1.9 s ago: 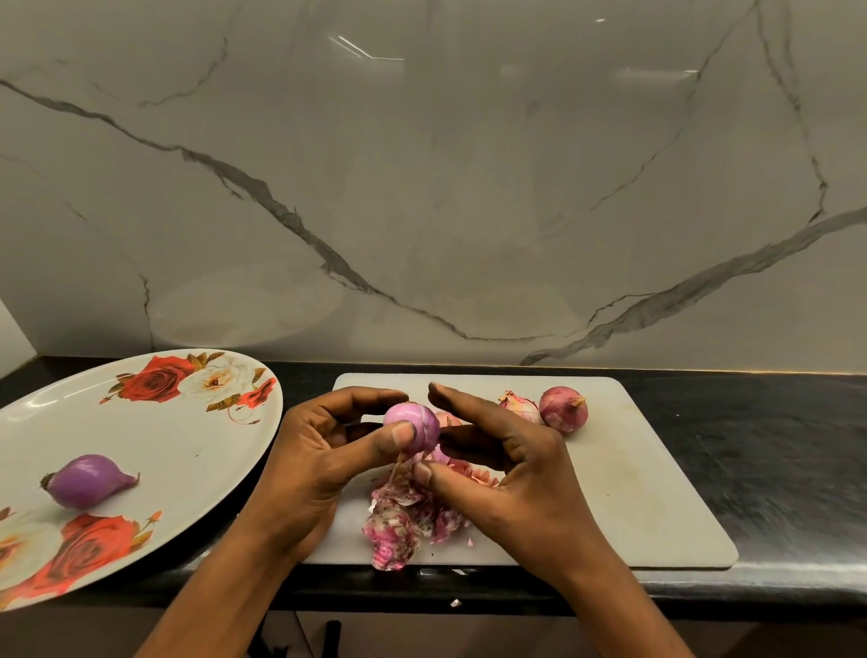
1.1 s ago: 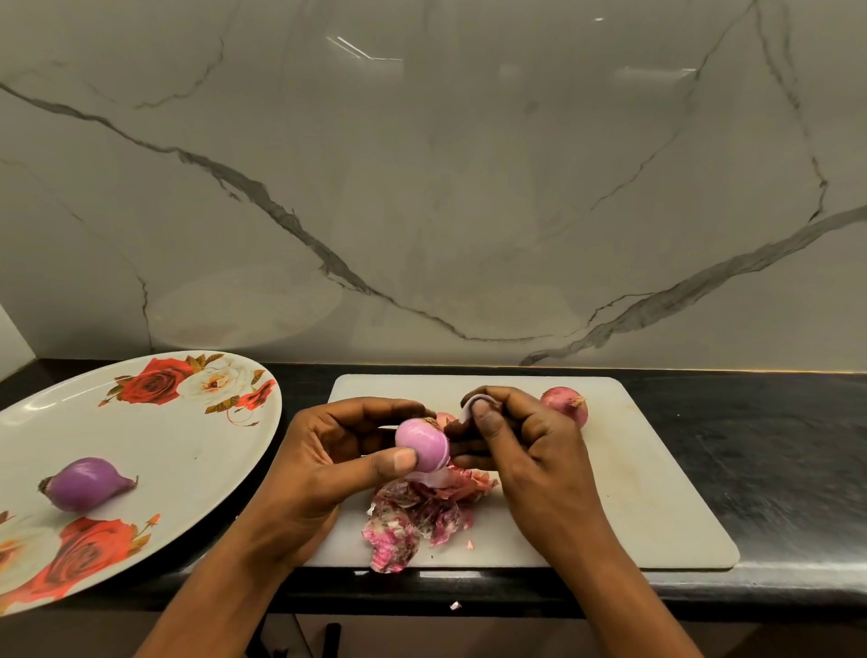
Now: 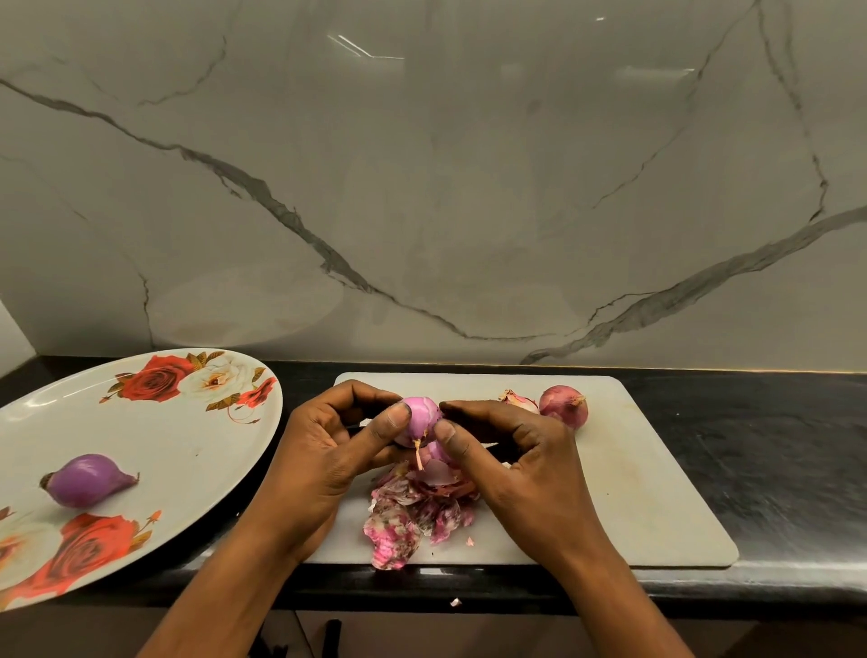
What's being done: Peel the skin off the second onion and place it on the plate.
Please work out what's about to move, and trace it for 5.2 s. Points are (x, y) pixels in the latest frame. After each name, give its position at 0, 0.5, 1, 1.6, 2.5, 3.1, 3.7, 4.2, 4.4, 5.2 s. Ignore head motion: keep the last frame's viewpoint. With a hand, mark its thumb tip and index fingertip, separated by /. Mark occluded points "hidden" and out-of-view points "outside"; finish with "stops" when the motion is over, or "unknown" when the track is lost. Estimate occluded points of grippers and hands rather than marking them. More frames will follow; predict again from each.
small round purple onion: (420, 419) (426, 430) (430, 434) (413, 429) (409, 422) (418, 435) (422, 428) (411, 436) (410, 436) (407, 425)
left hand: (398, 421)/(402, 404) (412, 437)/(410, 414) (412, 439)/(411, 416) (418, 455)/(420, 406) (414, 454)/(408, 393) (429, 469)/(419, 409) (415, 444)/(420, 391) (417, 466)/(421, 409) (416, 469)/(417, 409) (385, 409)/(408, 394)
right hand: (447, 427)/(441, 399) (440, 438)/(435, 412) (455, 432)/(436, 406) (454, 435)/(448, 405) (457, 430)/(455, 395) (445, 433)/(435, 404) (467, 419)/(454, 403) (450, 435)/(440, 406) (447, 435)/(434, 416) (449, 434)/(445, 401)

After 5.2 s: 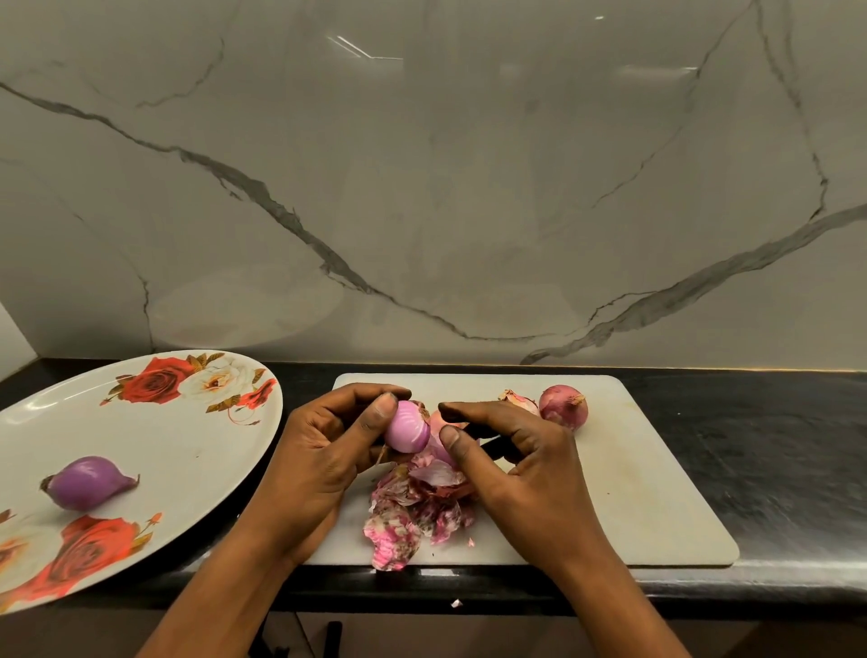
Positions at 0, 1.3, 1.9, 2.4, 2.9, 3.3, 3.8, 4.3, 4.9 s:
small round purple onion: (406, 426) (418, 438) (416, 431) (419, 434) (419, 429) (421, 432) stops
left hand: (385, 410)/(408, 395) (401, 432)/(416, 408) (404, 445)/(414, 394) (408, 446)/(416, 402) (396, 429)/(413, 397) (399, 423)/(421, 403) (416, 463)/(423, 412) (396, 429)/(416, 396) (402, 427)/(422, 405)
right hand: (449, 435)/(445, 402) (470, 428)/(456, 413) (449, 432)/(446, 398) (453, 431)/(446, 406) (456, 429)/(447, 418) (461, 430)/(448, 399) (451, 432)/(443, 424) (458, 431)/(452, 416) (454, 424)/(442, 426)

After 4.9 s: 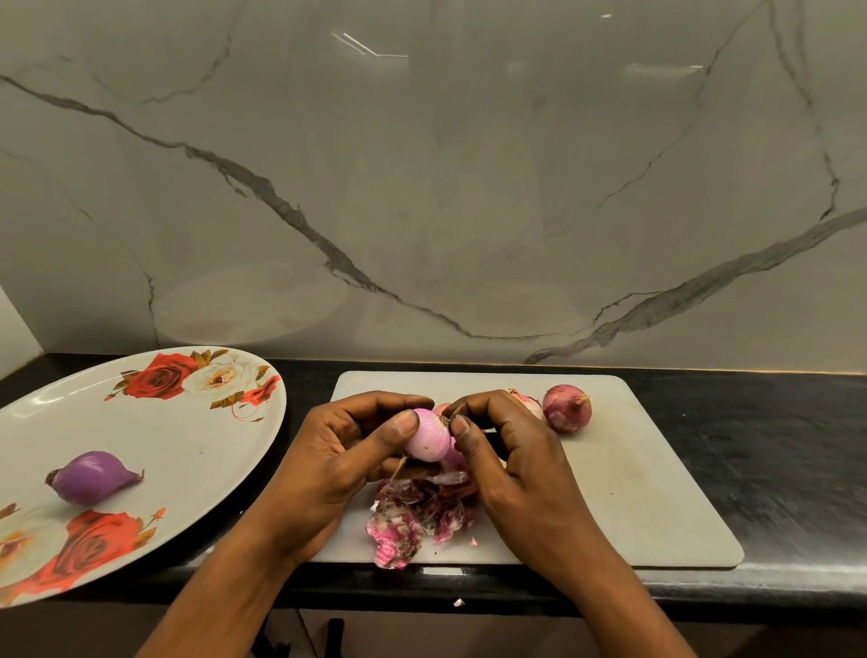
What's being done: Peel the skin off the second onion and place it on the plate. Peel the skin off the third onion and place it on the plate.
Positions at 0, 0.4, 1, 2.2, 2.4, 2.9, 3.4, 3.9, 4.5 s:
small round purple onion: (427, 434) (412, 425) (428, 439) (205, 433) (205, 438) (205, 449) stops
pink onion with papery skin: (528, 404) (528, 404) (528, 404) (528, 404) (528, 404) (528, 404) (528, 404) (520, 414) (481, 387)
left hand: (405, 426)/(426, 404) (391, 407)/(411, 403) (415, 427)/(414, 431) (237, 423)/(215, 403) (239, 432)/(219, 410) (231, 381)/(220, 369) (424, 410)/(424, 399) (426, 422)/(427, 410) (430, 422)/(428, 379)
right hand: (457, 423)/(446, 425) (457, 433)/(459, 428) (463, 427)/(451, 415) (451, 464)/(432, 429) (449, 462)/(434, 431) (455, 451)/(444, 419) (466, 433)/(458, 411) (517, 412)/(502, 370) (467, 420)/(480, 333)

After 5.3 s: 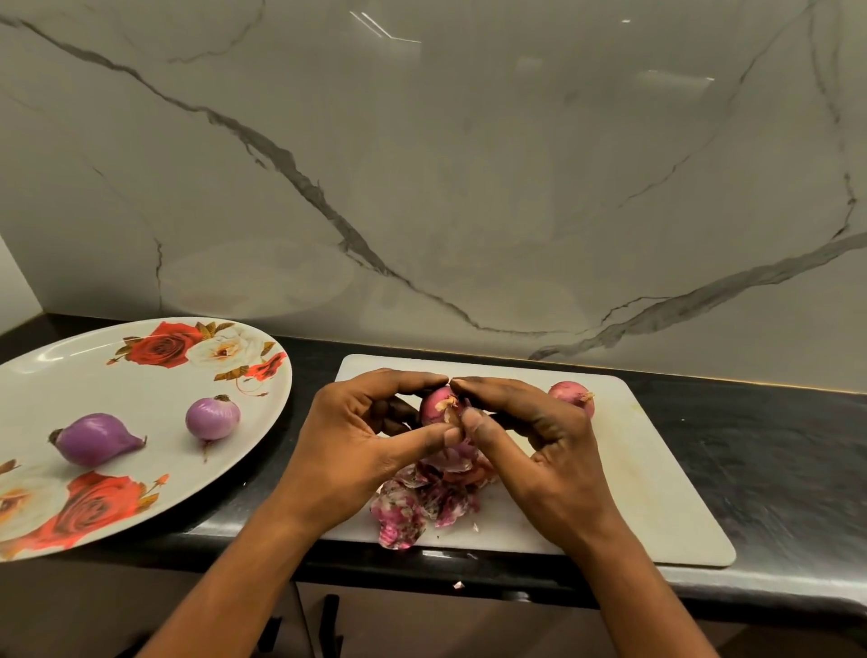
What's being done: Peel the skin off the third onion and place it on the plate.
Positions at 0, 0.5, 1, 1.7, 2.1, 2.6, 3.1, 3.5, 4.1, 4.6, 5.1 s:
pink onion with papery skin: (442, 410) (444, 414) (456, 419) (429, 381) (435, 394) (436, 404) (439, 415) (443, 419) (442, 417) (441, 404) (443, 405)
left hand: (448, 434)/(440, 375) (452, 443)/(446, 380) (441, 445)/(450, 387) (415, 398)/(423, 356) (433, 420)/(431, 366) (446, 441)/(443, 373) (442, 447)/(442, 386) (443, 450)/(447, 389) (441, 445)/(445, 385) (434, 431)/(437, 372) (437, 439)/(437, 377)
right hand: (469, 416)/(463, 379) (472, 413)/(460, 384) (500, 390)/(489, 375) (534, 376)/(522, 368) (500, 391)/(504, 365) (467, 414)/(464, 381) (474, 421)/(466, 393) (477, 412)/(471, 394) (477, 411)/(466, 389) (496, 390)/(483, 379) (470, 411)/(470, 375)

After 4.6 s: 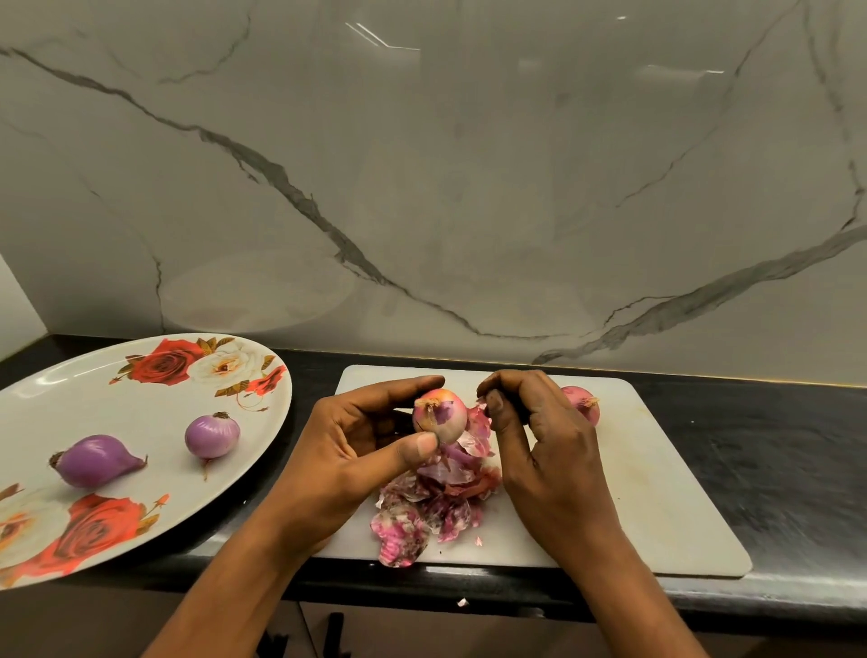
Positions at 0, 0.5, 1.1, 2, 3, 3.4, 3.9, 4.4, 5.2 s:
pink onion with papery skin: (440, 415) (443, 416) (444, 423) (432, 412) (442, 420) (437, 416) (422, 396) (430, 406) (443, 424)
left hand: (433, 445)/(435, 383) (436, 452)/(435, 388) (441, 458)/(438, 393) (433, 451)/(425, 390) (433, 459)/(433, 389) (432, 456)/(429, 390) (409, 424)/(417, 368) (429, 431)/(429, 380) (436, 458)/(445, 392)
right hand: (495, 400)/(482, 389) (469, 423)/(468, 385) (481, 429)/(472, 398) (480, 419)/(475, 407) (478, 422)/(470, 397) (474, 427)/(469, 407) (485, 419)/(484, 411) (478, 423)/(471, 400) (480, 430)/(472, 404)

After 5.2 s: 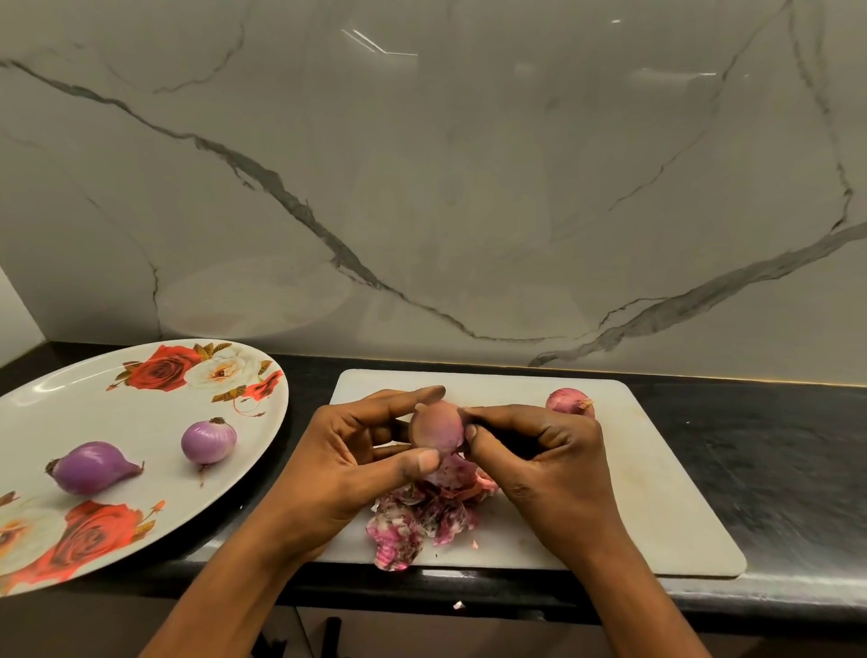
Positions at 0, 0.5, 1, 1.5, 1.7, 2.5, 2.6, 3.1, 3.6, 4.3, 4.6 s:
pink onion with papery skin: (438, 427) (432, 420) (428, 411) (415, 399) (405, 390) (436, 425) stops
left hand: (431, 460)/(439, 395) (427, 455)/(432, 388) (419, 439)/(424, 385) (393, 416)/(407, 378) (395, 392)/(406, 374) (420, 448)/(434, 396) (421, 449)/(434, 398) (420, 448)/(432, 397) (424, 448)/(423, 389) (424, 453)/(426, 392) (424, 457)/(424, 396)
right hand: (475, 432)/(466, 407) (469, 433)/(462, 406) (472, 427)/(465, 413) (477, 423)/(474, 414) (484, 419)/(481, 414) (464, 433)/(460, 396) (467, 436)/(461, 398) (464, 434)/(460, 399) (467, 432)/(463, 409) (466, 430)/(459, 418) (461, 431)/(459, 425)

